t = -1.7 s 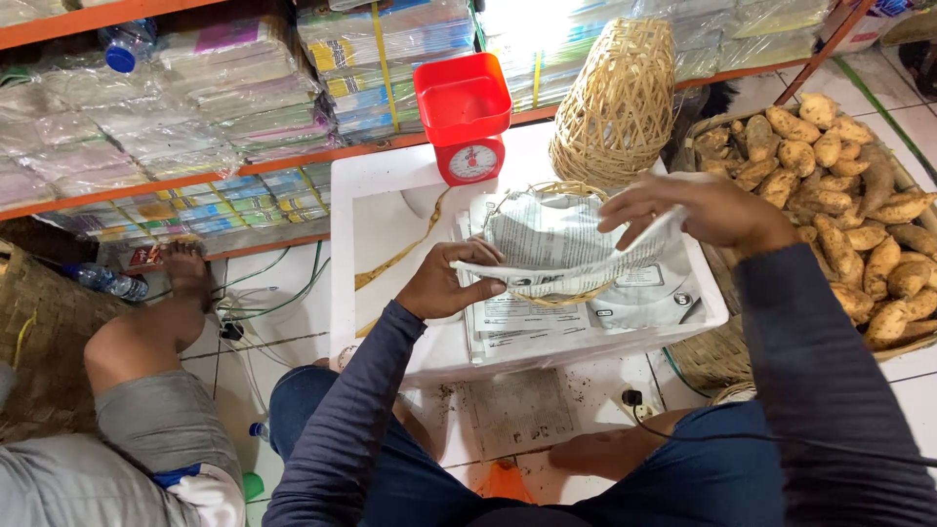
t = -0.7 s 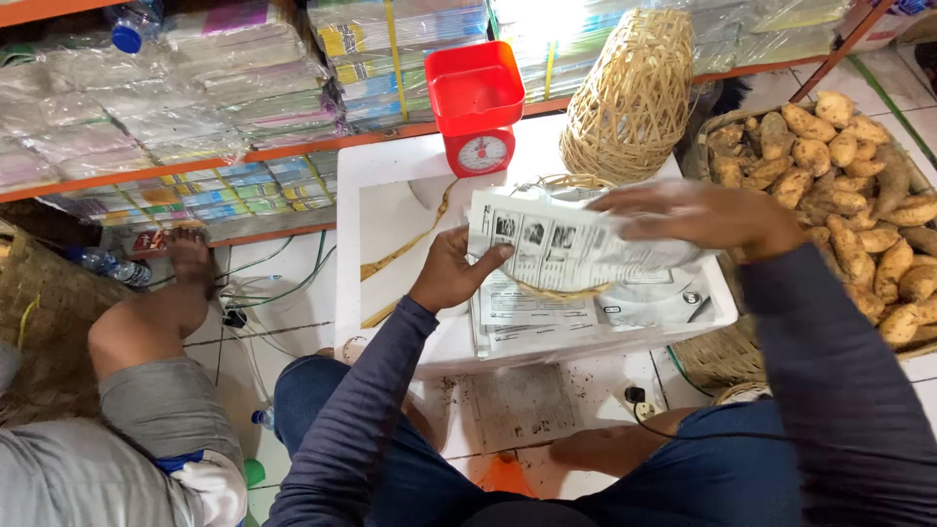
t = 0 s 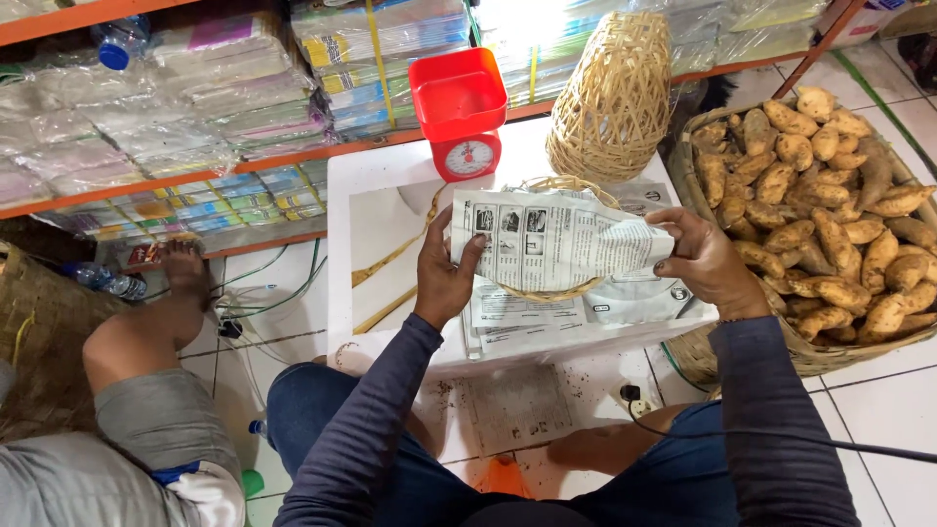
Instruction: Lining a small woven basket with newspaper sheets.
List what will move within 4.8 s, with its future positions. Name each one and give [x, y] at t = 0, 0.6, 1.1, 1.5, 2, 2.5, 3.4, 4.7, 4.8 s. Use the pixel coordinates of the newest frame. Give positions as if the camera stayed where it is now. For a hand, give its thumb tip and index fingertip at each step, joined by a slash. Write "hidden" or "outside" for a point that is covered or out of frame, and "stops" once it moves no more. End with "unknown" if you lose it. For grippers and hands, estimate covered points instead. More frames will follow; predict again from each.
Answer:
left hand: [475, 237]/[453, 201] [479, 242]/[480, 231] [485, 258]/[481, 241] [488, 264]/[466, 220] [481, 264]/[438, 227] [477, 256]/[464, 257] [503, 269]/[484, 289] [488, 255]/[474, 258] [483, 255]/[471, 251]
right hand: [650, 272]/[647, 210] [629, 291]/[635, 271] [618, 266]/[621, 272] [630, 261]/[634, 266] [624, 260]/[649, 237] [603, 267]/[611, 284] [667, 256]/[645, 274] [669, 254]/[652, 270] [697, 247]/[684, 249]

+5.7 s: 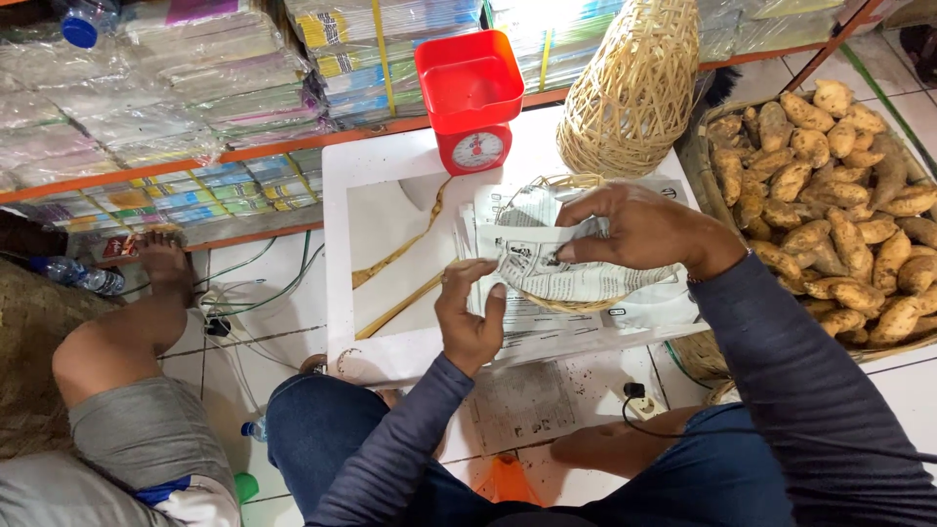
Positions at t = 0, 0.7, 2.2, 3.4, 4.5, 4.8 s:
left hand: [499, 284]/[493, 270] [532, 279]/[503, 237] [540, 284]/[518, 246] [546, 309]/[530, 299] [572, 329]/[566, 311] [594, 295]/[575, 264]
right hand: [568, 251]/[554, 242] [543, 234]/[533, 220] [505, 237]/[513, 224] [511, 250]/[511, 247] [644, 273]/[645, 282] [664, 264]/[651, 279]

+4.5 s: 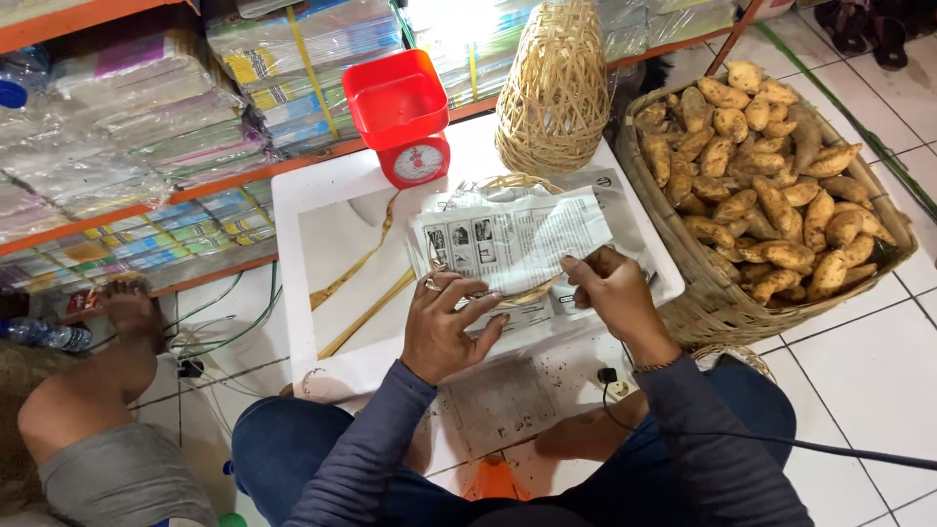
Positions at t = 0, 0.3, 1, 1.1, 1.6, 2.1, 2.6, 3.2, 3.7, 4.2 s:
left hand: [506, 316]/[500, 300] [519, 280]/[500, 255] [587, 210]/[555, 154] [579, 212]/[554, 161] [572, 218]/[542, 185] [556, 225]/[535, 220] [561, 224]/[541, 208] [564, 211]/[573, 171] [514, 283]/[504, 239] [495, 289]/[467, 242]
right hand: [573, 257]/[579, 265] [593, 246]/[585, 262] [591, 266]/[609, 233] [594, 271]/[612, 235] [585, 277]/[607, 226] [595, 258]/[602, 196] [568, 246]/[566, 226] [563, 238]/[565, 208] [563, 250]/[581, 208] [575, 284]/[545, 277]

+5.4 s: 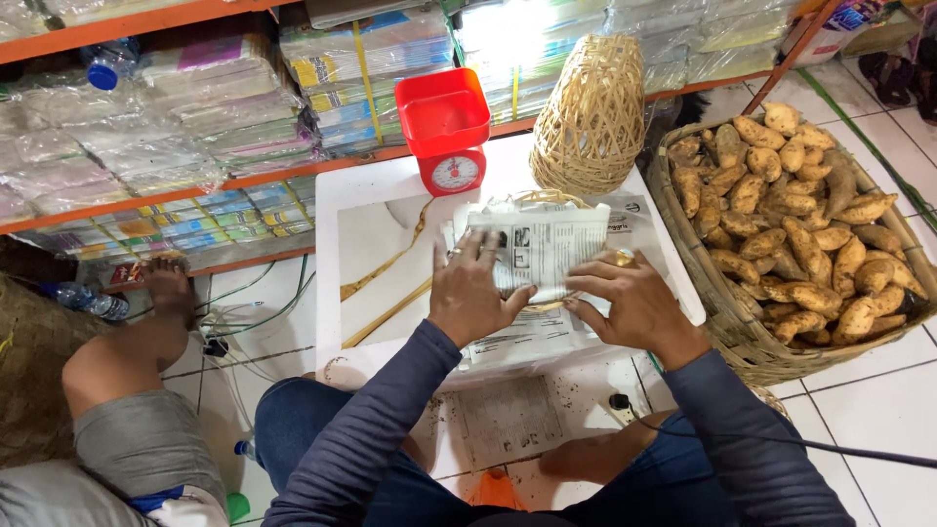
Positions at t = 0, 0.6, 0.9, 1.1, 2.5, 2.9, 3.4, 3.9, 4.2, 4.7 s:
left hand: [533, 291]/[500, 236] [528, 276]/[512, 227] [522, 294]/[501, 234] [526, 296]/[507, 232] [591, 199]/[601, 200] [589, 222]/[591, 213] [580, 222]/[576, 209] [514, 213]/[514, 188] [491, 241]/[462, 228] [484, 229]/[478, 226]
right hand: [570, 300]/[566, 290] [574, 271]/[581, 235] [568, 285]/[585, 237] [575, 280]/[606, 228] [595, 229]/[594, 213] [594, 228]/[596, 224] [591, 236]/[602, 234] [592, 243]/[599, 232] [580, 238]/[586, 233] [498, 234]/[486, 195]

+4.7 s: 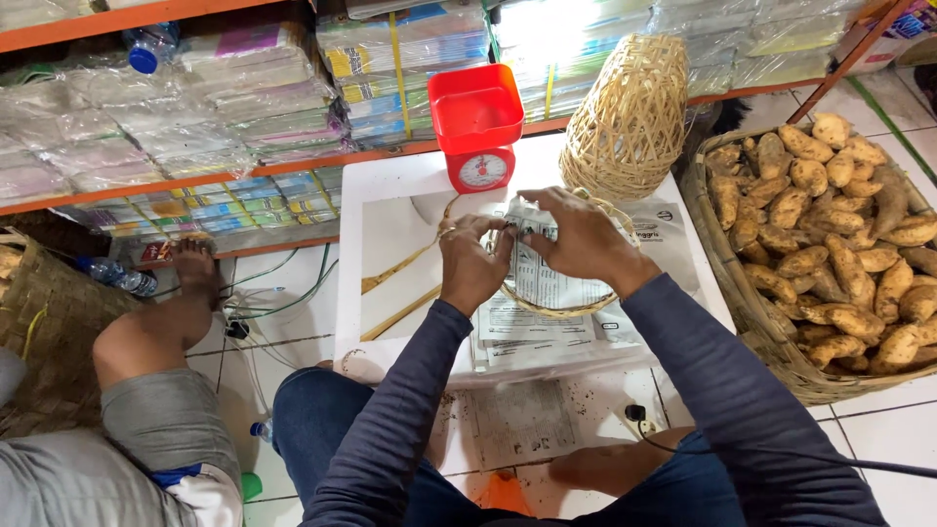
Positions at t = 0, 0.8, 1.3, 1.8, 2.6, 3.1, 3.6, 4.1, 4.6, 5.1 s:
left hand: [513, 232]/[507, 228] [515, 224]/[507, 227] [526, 233]/[523, 220] [528, 230]/[521, 236] [518, 239]/[507, 227] [544, 285]/[537, 242] [545, 292]/[523, 230] [542, 281]/[512, 229] [542, 282]/[509, 229] [530, 253]/[490, 219]
right hand: [528, 238]/[519, 197] [541, 215]/[544, 215] [535, 224]/[520, 212] [531, 224]/[532, 219] [550, 232]/[553, 209] [577, 288]/[584, 251] [592, 290]/[605, 251] [601, 281]/[614, 245] [605, 281]/[618, 243] [620, 254]/[646, 226]

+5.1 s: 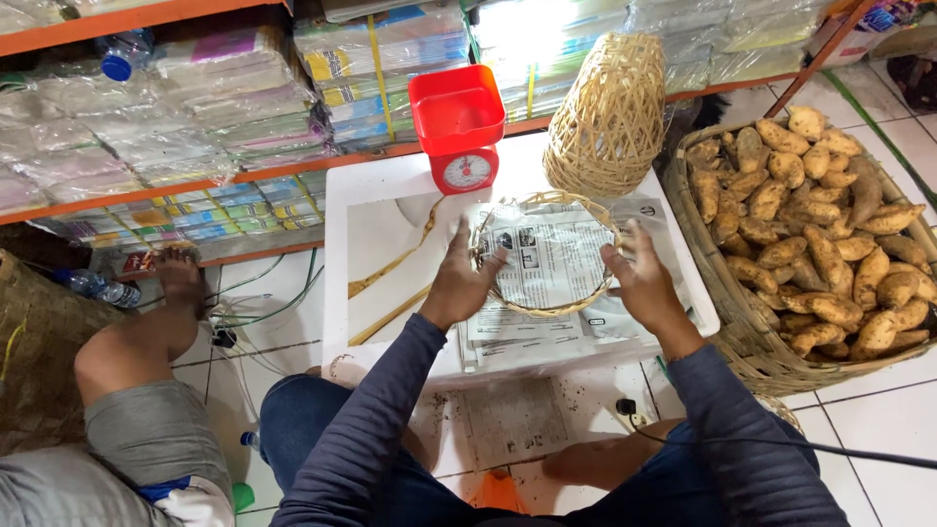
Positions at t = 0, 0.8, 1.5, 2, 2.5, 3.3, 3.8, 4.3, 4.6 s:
folded newspaper sheet: [550, 256] [569, 246] [616, 246] stops
small woven basket: [549, 253] [569, 242] [615, 243] stops
stack of upside-down woven baskets: [608, 116] [608, 116] [608, 116] [608, 116] [611, 104] [629, 100] [622, 106] stops
left hand: [512, 252]/[473, 220] [511, 234]/[513, 228] [564, 235]/[564, 232] [566, 241]/[557, 237] [562, 252]/[561, 254] [532, 236]/[533, 242] [517, 242]/[525, 246] [517, 256]/[526, 255] [514, 256]/[525, 256]
right hand: [601, 251]/[626, 222] [622, 230]/[620, 255] [680, 219]/[670, 246] [640, 161]/[652, 139] [622, 158]/[654, 128] [633, 151]/[660, 141] [627, 162]/[652, 146] [636, 155]/[651, 131] [630, 157]/[640, 146]

